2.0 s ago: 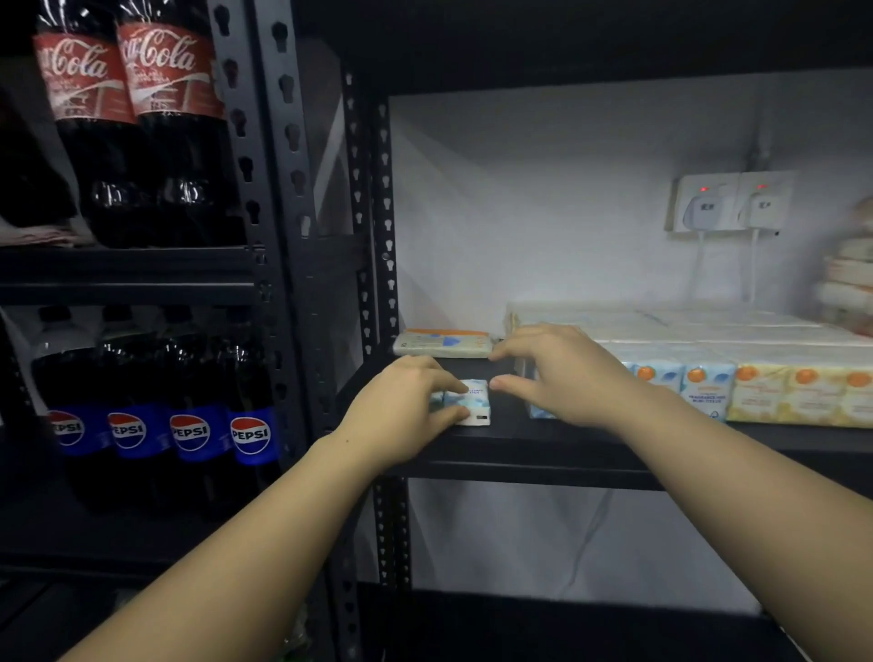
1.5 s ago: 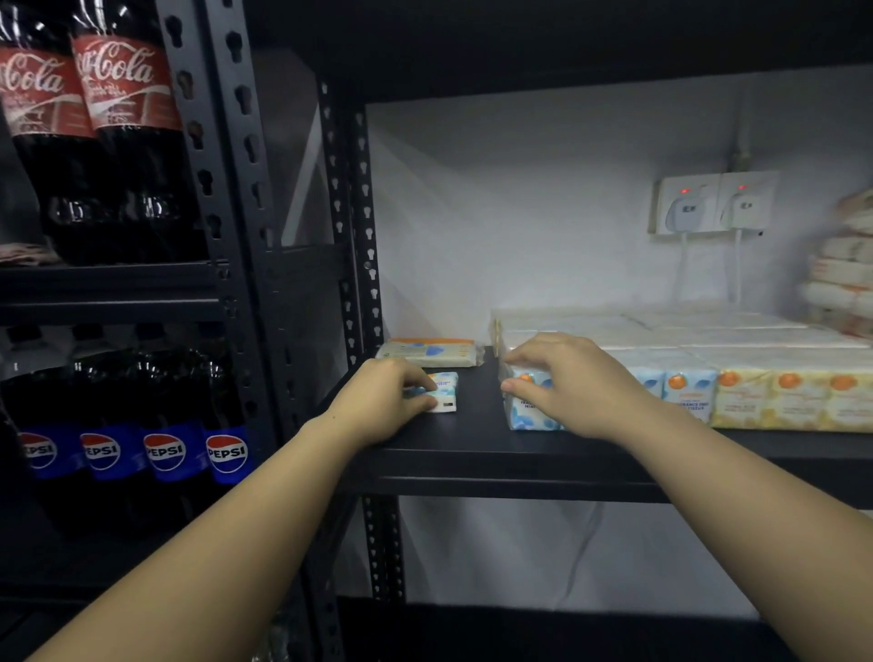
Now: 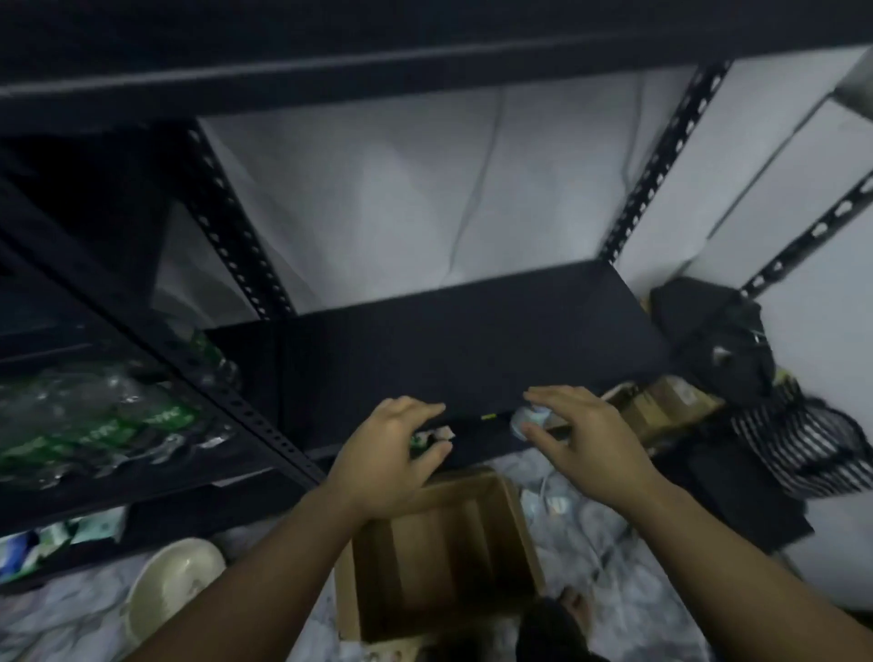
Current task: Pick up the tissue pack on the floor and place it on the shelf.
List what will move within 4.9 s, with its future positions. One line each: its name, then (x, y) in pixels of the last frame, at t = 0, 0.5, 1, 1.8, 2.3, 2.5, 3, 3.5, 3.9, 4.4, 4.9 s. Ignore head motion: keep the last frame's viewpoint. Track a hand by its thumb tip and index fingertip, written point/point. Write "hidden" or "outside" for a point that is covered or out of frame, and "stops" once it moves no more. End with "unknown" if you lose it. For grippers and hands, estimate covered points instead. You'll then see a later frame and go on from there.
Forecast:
pale blue-green pocket tissue pack: (531, 502) (531, 502) (531, 502) (541, 510) (535, 500) (545, 501) (586, 451) (552, 350) (346, 217) outside outside
blue and white pocket tissue pack: (558, 505) (558, 505) (558, 505) (559, 521) (552, 525) (566, 528) (638, 464) (632, 353) (461, 202) outside outside
left hand: (452, 441)/(444, 401) (558, 514)/(552, 491) (566, 508)/(556, 496) (547, 510)/(531, 503) (539, 497)/(527, 489) (549, 497)/(539, 493) (589, 447)/(580, 438) (550, 346)/(536, 330) (356, 204)/(323, 181) outside outside
right hand: (523, 429)/(524, 396) (621, 511)/(624, 498) (591, 515)/(596, 510) (569, 516)/(573, 519) (548, 520)/(556, 514) (559, 519)/(571, 521) (625, 454)/(633, 452) (604, 340)/(614, 324) (419, 169)/(425, 152) outside outside

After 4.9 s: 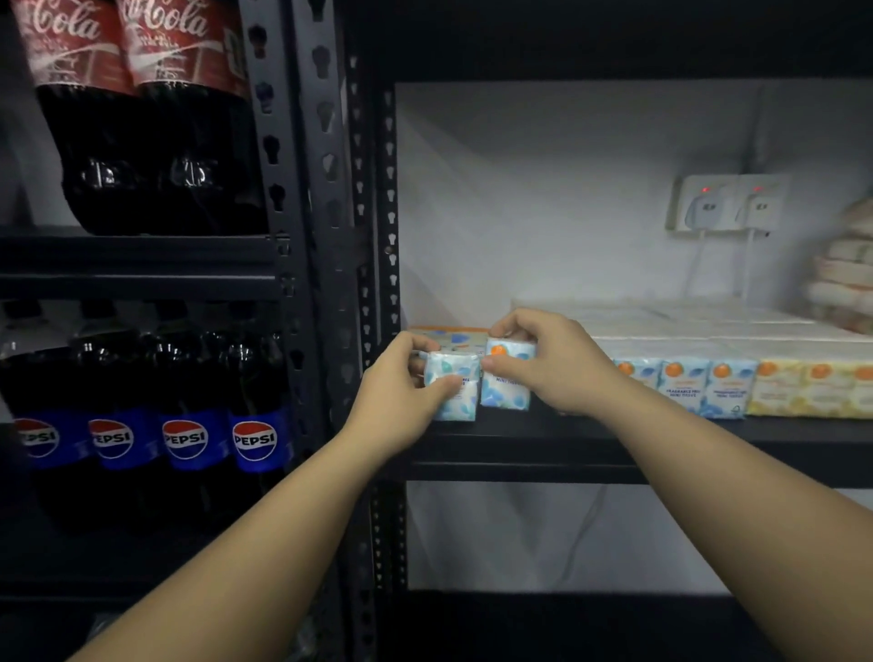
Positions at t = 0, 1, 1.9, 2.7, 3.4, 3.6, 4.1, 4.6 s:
blue and white pocket tissue pack: (507, 374) (499, 382) (492, 398) (494, 390) (494, 390) (494, 390) (486, 390) (478, 382)
left hand: (457, 379)/(438, 355) (459, 402)/(455, 391) (457, 406)/(457, 391) (450, 353)/(442, 366) (439, 396)/(435, 370) (430, 396)/(429, 354) (438, 399)/(441, 383) (443, 387)/(445, 375)
right hand: (483, 360)/(493, 338) (501, 385)/(486, 336) (488, 395)/(494, 388) (464, 381)/(460, 355) (468, 361)/(469, 344) (450, 376)/(447, 361) (495, 389)/(497, 385) (485, 389)/(482, 378)

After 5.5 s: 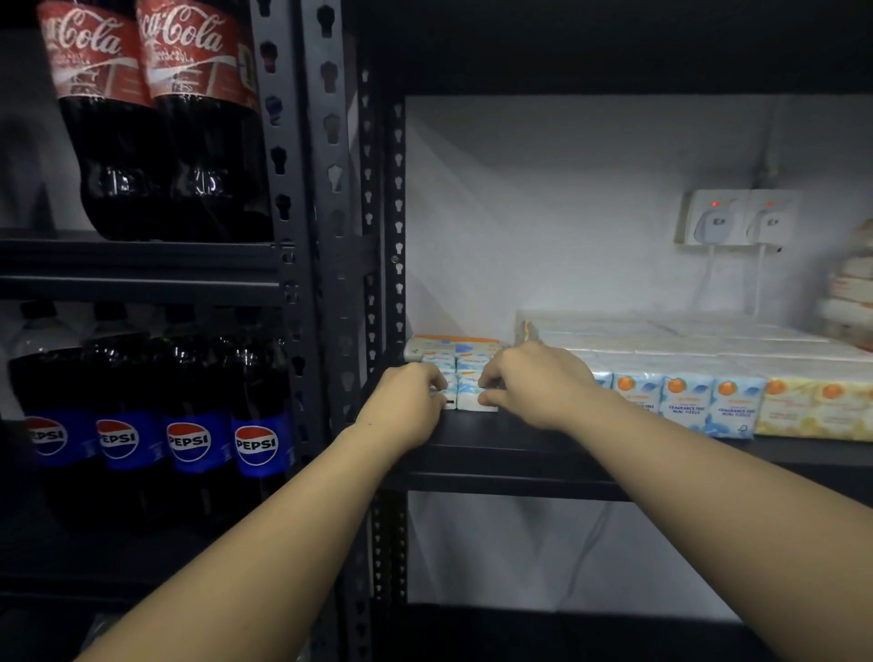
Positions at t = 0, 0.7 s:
left hand: (442, 391)/(443, 381) (522, 414)/(495, 366)
right hand: (479, 393)/(486, 388) (574, 422)/(577, 365)

